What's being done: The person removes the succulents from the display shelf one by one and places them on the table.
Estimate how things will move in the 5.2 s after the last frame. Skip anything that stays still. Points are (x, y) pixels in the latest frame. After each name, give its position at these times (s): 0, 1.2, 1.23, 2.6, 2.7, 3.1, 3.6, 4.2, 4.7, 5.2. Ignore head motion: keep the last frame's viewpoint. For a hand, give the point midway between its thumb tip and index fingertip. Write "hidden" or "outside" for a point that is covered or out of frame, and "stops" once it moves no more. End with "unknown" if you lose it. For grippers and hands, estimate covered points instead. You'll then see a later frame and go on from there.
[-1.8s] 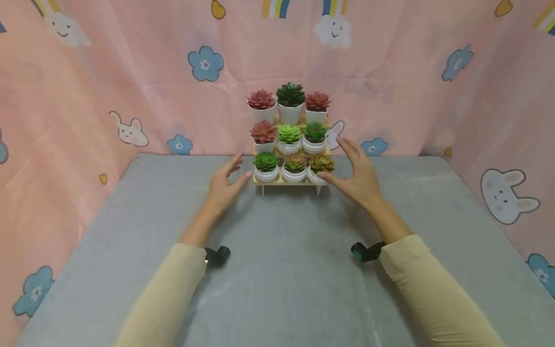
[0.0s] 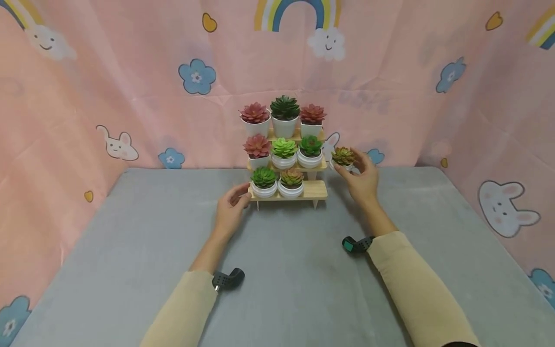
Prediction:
yellow-brown succulent in round white pot: (343, 160) (336, 171) stops
orange-green succulent in round white pot: (291, 184) (291, 184) (291, 184) (291, 184) (291, 184) (291, 186) (291, 185) (319, 158) (361, 139) (373, 146)
right hand: (350, 158) (345, 165) (346, 164) (304, 172) (301, 175) (296, 181) (294, 185) (323, 158) (364, 138) (377, 143)

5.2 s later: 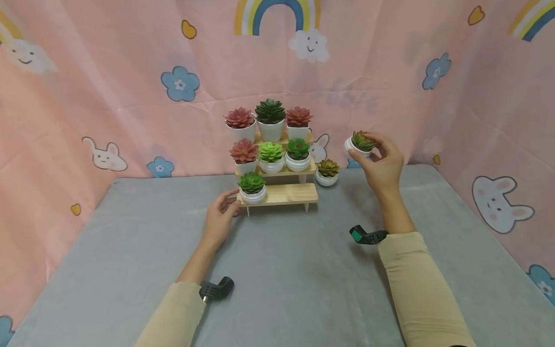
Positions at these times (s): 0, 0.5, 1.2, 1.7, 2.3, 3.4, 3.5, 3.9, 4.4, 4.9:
orange-green succulent in round white pot: (360, 146) (358, 159) (349, 173) stops
right hand: (364, 142) (361, 156) (351, 169) (358, 166) (352, 141) (267, 181) (264, 184) (259, 190) (265, 192) (267, 192)

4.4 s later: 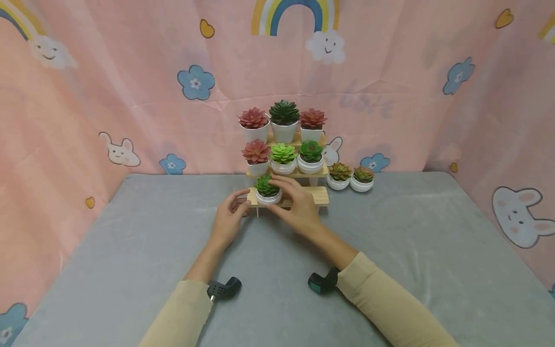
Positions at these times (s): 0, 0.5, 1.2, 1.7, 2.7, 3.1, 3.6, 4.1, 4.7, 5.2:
green succulent in round white pot: (269, 190) (273, 190) (274, 192) (276, 187) (352, 142) (382, 141) (392, 151) (391, 165) (386, 175) (384, 177)
right hand: (275, 193) (278, 193) (279, 192) (281, 187) (359, 141) (388, 138) (398, 146) (398, 160) (394, 170) (392, 173)

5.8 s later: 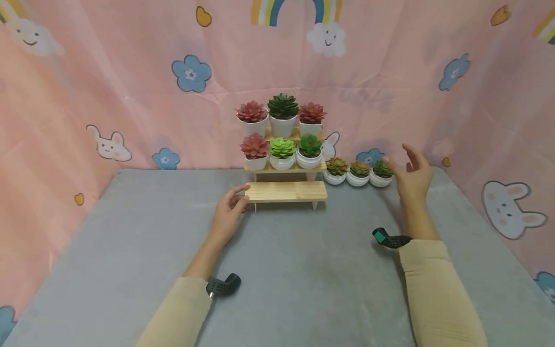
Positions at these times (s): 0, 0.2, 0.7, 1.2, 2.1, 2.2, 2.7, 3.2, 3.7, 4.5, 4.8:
dark green succulent in round white pot: (310, 151) (310, 151) (310, 151) (310, 151) (309, 152) (309, 152) (309, 153) (323, 164) (342, 179) (339, 189) (340, 190)
right hand: (399, 150) (402, 134) (362, 116) (331, 131) (313, 150) (312, 150) (313, 151) (328, 162) (348, 178) (343, 187) (343, 188)

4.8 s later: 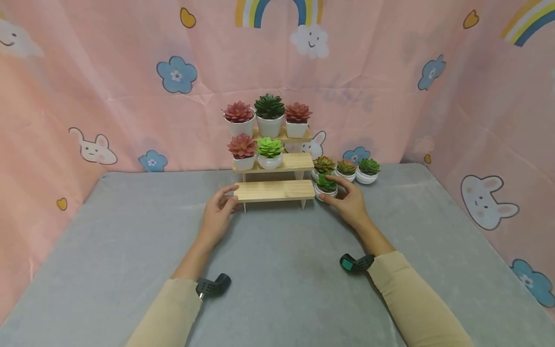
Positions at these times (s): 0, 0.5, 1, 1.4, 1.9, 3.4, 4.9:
lime green succulent in round white pot: (270, 152) (270, 152) (270, 152) (270, 152) (269, 154) (346, 166) (351, 190)
right hand: (330, 186) (330, 177) (303, 159) (280, 151) (270, 154) (351, 165) (355, 188)

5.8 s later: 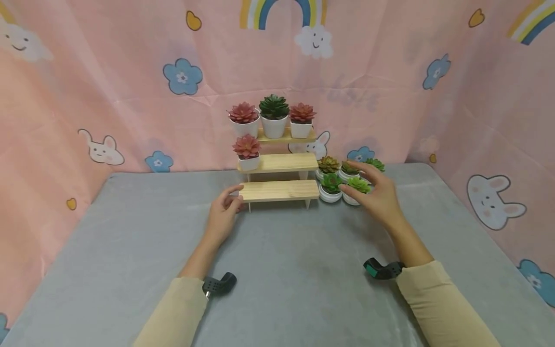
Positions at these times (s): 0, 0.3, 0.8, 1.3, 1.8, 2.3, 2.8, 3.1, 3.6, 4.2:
pink succulent in square white pot: (247, 151) (247, 151) (247, 151) (247, 151) (247, 153) (248, 154) (257, 156) (280, 154) (334, 162) (381, 162)
right hand: (350, 175) (321, 166) (272, 159) (258, 153) (250, 151) (254, 151) (263, 153) (287, 152) (342, 162) (389, 160)

